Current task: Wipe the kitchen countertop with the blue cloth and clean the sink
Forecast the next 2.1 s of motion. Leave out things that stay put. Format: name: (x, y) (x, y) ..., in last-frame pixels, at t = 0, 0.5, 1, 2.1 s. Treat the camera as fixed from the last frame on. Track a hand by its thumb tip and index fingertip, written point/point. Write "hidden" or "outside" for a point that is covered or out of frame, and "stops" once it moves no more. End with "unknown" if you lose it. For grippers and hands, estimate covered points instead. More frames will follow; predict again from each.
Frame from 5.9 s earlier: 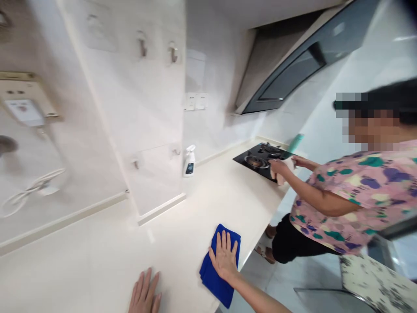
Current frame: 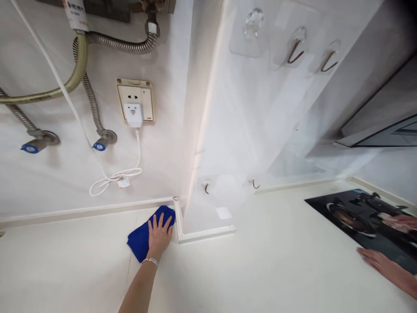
blue cloth: (151, 232) outside outside outside
left hand: (170, 227)/(171, 216) outside/(210, 296) outside outside

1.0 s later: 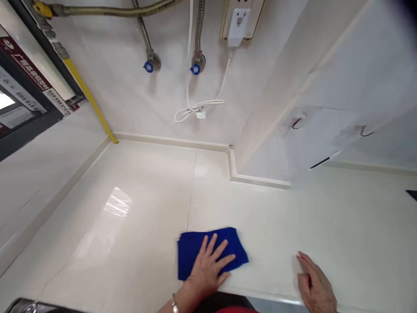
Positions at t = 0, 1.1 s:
blue cloth: (210, 253) (156, 288)
left hand: (227, 275)/(235, 255) (179, 269)/(169, 251)

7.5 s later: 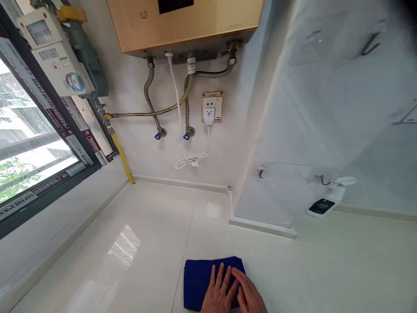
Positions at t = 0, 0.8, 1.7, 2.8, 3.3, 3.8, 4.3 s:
blue cloth: (214, 283) (281, 312) (198, 279) outside outside hidden hidden
left hand: (238, 312)/(238, 280) outside/(273, 292) (196, 290)/(189, 266) outside outside unknown

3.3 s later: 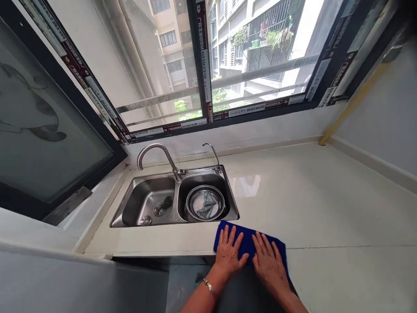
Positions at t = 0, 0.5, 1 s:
blue cloth: (251, 246) (174, 243) (151, 241)
left hand: (248, 258)/(242, 234) (170, 250)/(167, 235) (149, 245)/(145, 233)
right hand: (255, 254)/(254, 235) (178, 247)/(173, 231) (155, 244)/(153, 231)

